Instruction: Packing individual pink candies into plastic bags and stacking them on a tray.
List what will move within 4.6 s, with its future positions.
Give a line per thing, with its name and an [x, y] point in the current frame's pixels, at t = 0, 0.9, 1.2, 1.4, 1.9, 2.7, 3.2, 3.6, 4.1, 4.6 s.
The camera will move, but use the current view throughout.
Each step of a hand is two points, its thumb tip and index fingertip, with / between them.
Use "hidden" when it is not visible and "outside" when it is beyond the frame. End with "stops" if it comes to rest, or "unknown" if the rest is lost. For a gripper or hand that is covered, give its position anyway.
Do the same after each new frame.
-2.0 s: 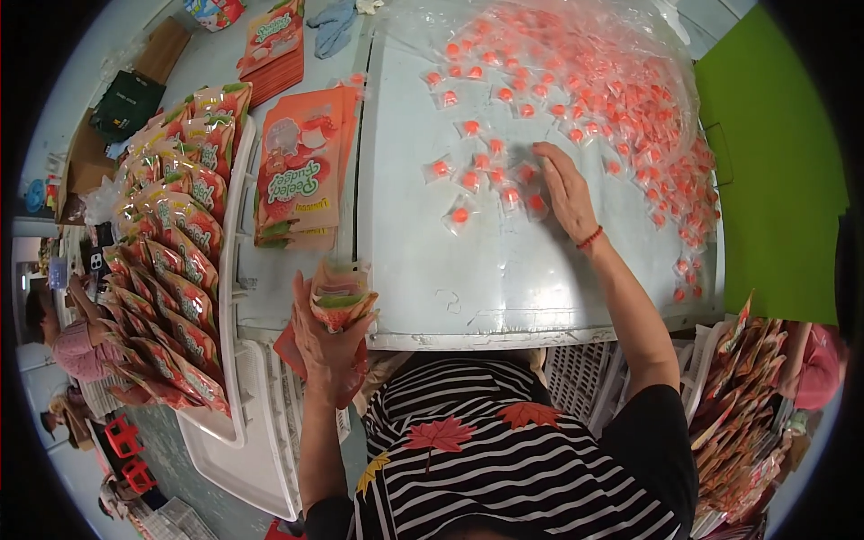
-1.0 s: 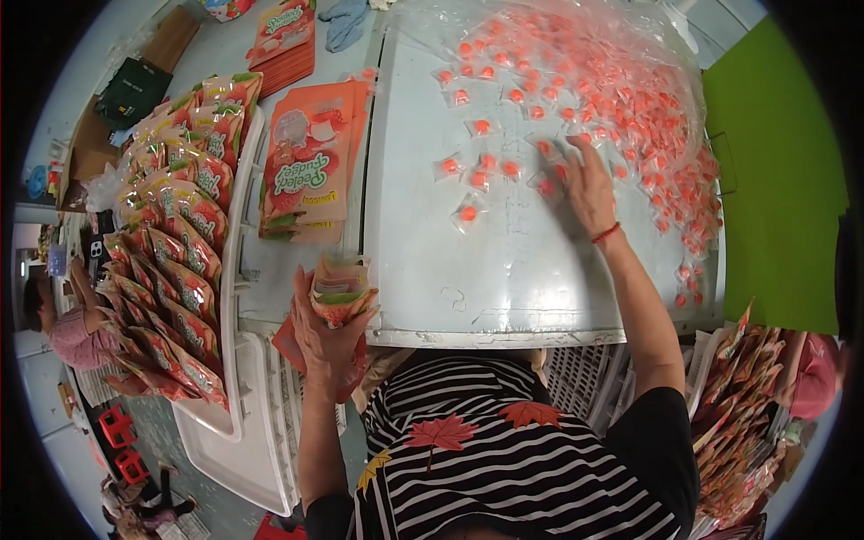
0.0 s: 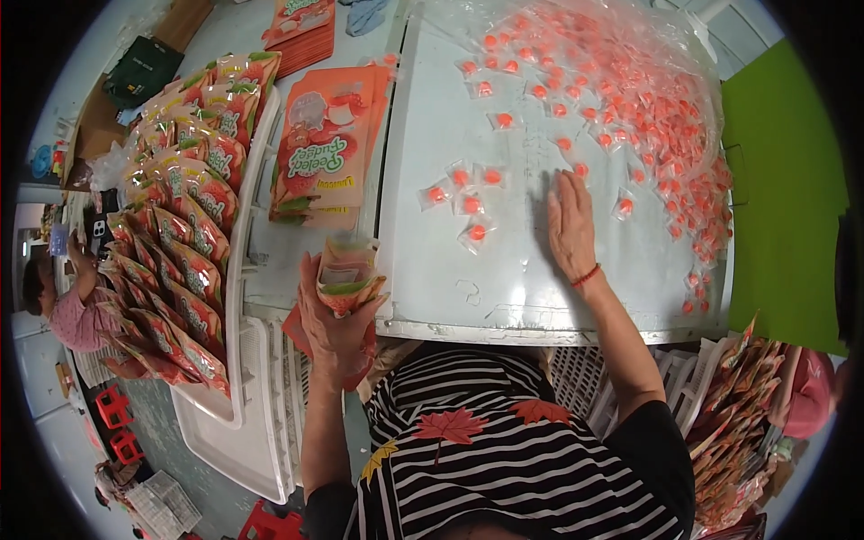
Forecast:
orange Peeled Fudge pouch: [343, 297] [342, 288] [338, 293] [342, 292] [336, 288] [331, 294] [330, 283] [335, 284] [337, 287] [340, 297]
right hand: [550, 198]/[559, 173] [508, 86]/[513, 67] [457, 93]/[461, 75] [476, 107]/[475, 86] [552, 175]/[554, 154] [458, 131]/[464, 94] [507, 99]/[511, 77] [548, 113]/[542, 98] [586, 124]/[586, 109] [501, 169]/[497, 141]

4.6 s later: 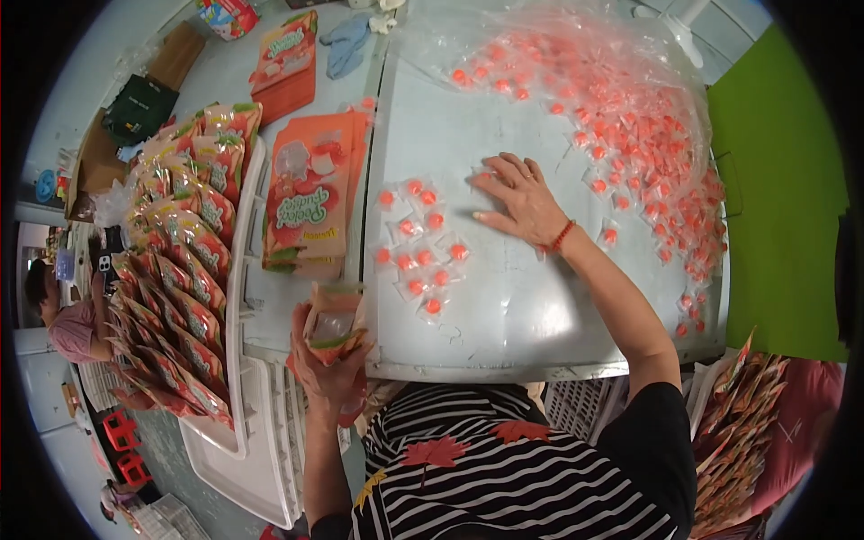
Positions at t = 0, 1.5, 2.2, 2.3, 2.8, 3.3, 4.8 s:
orange Peeled Fudge pouch: [332, 337] [329, 296] [365, 286] [366, 284] [363, 287] [318, 316] [359, 271]
bunch of wrapped pink candies: [419, 246] [408, 259] [411, 236] [384, 243] hidden hidden hidden
left hand: [365, 344]/[297, 305] [377, 294]/[283, 269] [407, 293]/[339, 254] [410, 291]/[343, 252] [414, 285]/[349, 246] [365, 320]/[275, 300] [423, 270]/[342, 240]
right hand: [485, 207]/[480, 178] [413, 296]/[416, 252] [433, 194]/[425, 210] [415, 195]/[405, 205] [380, 274]/[380, 255] [478, 281]/[504, 232] [381, 231]/[383, 222]

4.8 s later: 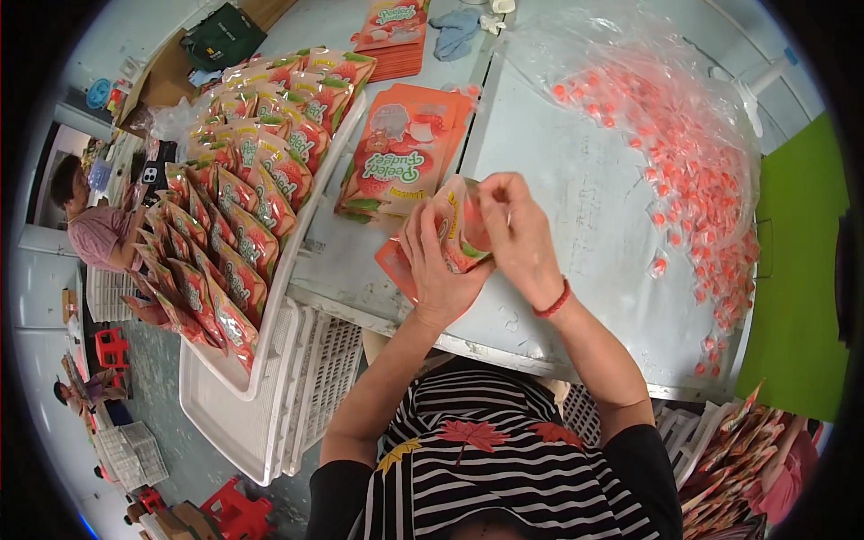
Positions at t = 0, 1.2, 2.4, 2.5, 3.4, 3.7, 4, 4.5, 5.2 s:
orange Peeled Fudge pouch: [443, 236] [436, 265] [440, 299] [433, 305] [386, 337] [357, 358] [213, 364] [224, 330] [237, 265]
left hand: [493, 253]/[434, 204] [421, 218]/[431, 227] [431, 274]/[428, 266] [429, 284]/[424, 275] [335, 334]/[342, 320] [304, 354]/[305, 340] [205, 428]/[190, 408] [223, 337]/[231, 318] [253, 295]/[232, 284]
right hand: [481, 201]/[480, 195] [467, 274]/[469, 259] [466, 281]/[495, 268] [451, 285]/[478, 269] [429, 339]/[451, 320] [386, 365]/[394, 350] [216, 364]/[224, 352] [222, 347]/[221, 324] [264, 251]/[255, 237]

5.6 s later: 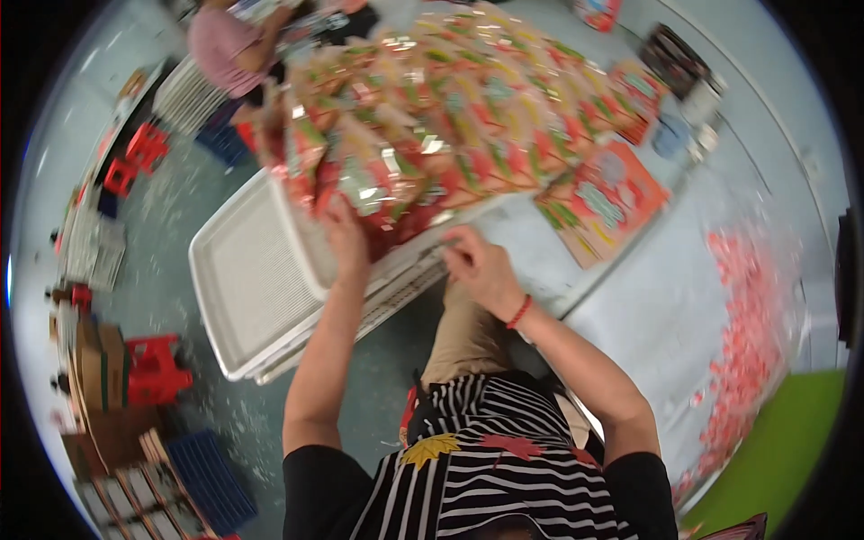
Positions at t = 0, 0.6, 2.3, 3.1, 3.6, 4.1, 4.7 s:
orange Peeled Fudge pouch: [605, 200] [616, 205] [634, 273] [654, 283] [662, 306] [633, 329] [635, 341]
left hand: [344, 205]/[342, 200] [576, 232]/[595, 215] [628, 317]/[630, 314] [640, 318]/[643, 315] [644, 364]/[661, 352] [612, 393]/[672, 353] [611, 356]/[656, 351]
right hand: [451, 251]/[454, 238] [564, 340]/[565, 332] [637, 321]/[639, 320] [639, 333]/[647, 333] [669, 339]/[664, 322] [654, 328]/[642, 302] [632, 365]/[629, 354]

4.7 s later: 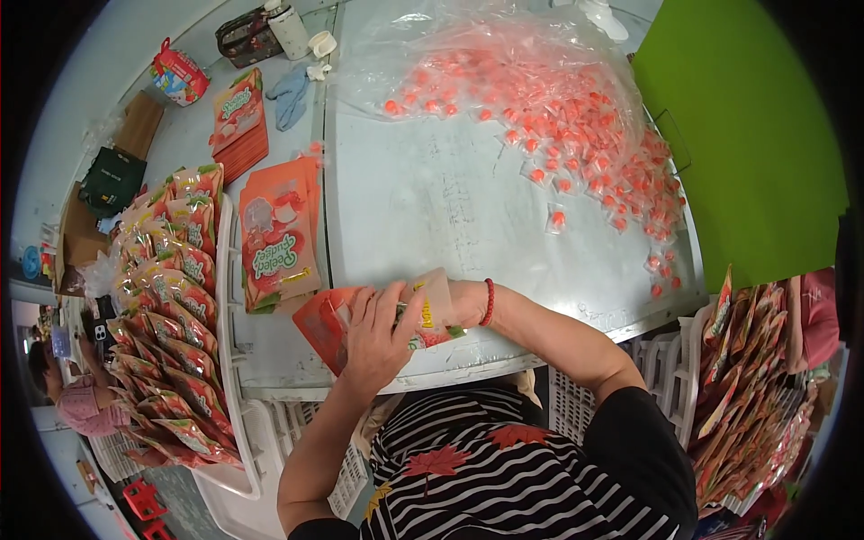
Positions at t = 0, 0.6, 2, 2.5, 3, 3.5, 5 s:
orange Peeled Fudge pouch: [378, 321] [333, 328] [317, 365] [319, 368] [320, 356] [309, 348] [313, 359]
bunch of wrapped pink candies: hidden hidden [429, 213] [429, 213] [417, 210] [394, 254] [394, 254]
left hand: [406, 329]/[415, 289] [358, 331]/[301, 293] [342, 359]/[278, 336] [344, 365]/[279, 341] [346, 356]/[281, 330] [333, 351]/[272, 327] [338, 356]/[277, 331]
right hand: [418, 322]/[404, 319] [507, 122]/[522, 107] [491, 221]/[488, 200] [479, 254]/[482, 230] [431, 239]/[426, 191] [403, 238]/[403, 209] [573, 241]/[583, 220]

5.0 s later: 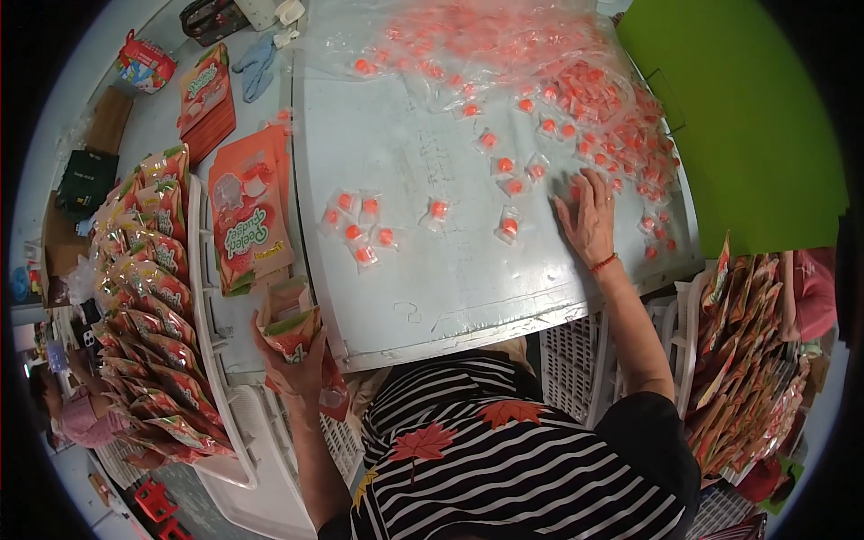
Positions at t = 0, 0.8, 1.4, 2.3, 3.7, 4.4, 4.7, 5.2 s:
orange Peeled Fudge pouch: [293, 337] [300, 340] [299, 335] [297, 336] [299, 343] [306, 331] [310, 330] [339, 289]
left hand: [319, 332]/[254, 312] [327, 336]/[260, 313] [326, 334]/[260, 311] [323, 334]/[259, 312] [326, 339]/[259, 319] [337, 330]/[265, 306] [347, 328]/[278, 304] [381, 288]/[311, 251]
right hand: [563, 199]/[574, 176] [415, 213]/[413, 160] [515, 88]/[526, 71] [594, 151]/[574, 148] [442, 139]/[429, 121] [437, 260]/[418, 200] [402, 248]/[387, 211] [381, 181]/[401, 196]

